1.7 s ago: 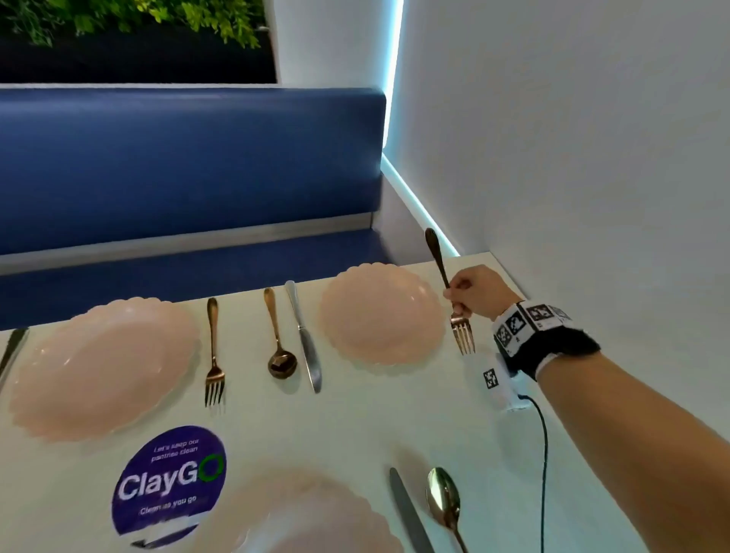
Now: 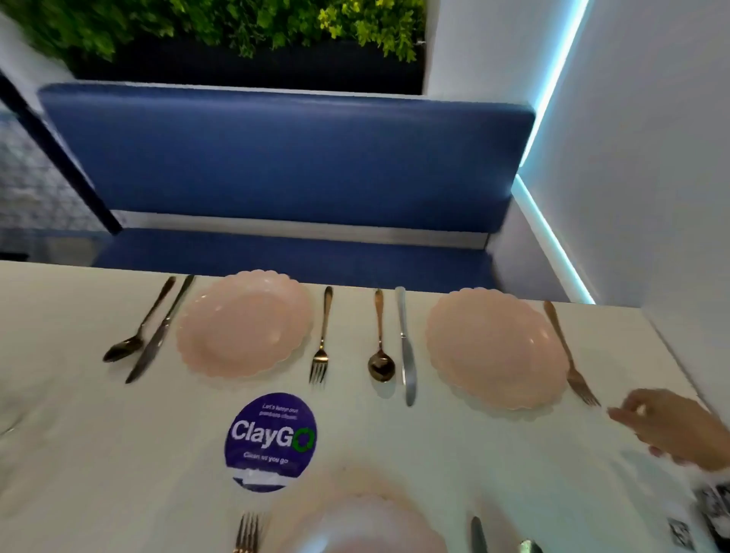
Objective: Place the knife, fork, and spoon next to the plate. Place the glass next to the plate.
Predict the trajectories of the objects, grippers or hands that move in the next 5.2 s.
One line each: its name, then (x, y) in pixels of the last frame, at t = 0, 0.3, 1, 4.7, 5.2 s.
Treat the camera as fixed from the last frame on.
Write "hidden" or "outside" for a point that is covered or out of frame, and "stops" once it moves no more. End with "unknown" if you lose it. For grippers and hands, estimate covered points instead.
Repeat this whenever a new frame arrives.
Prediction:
clear ribbed glass: hidden outside hidden (381, 416) (381, 416)

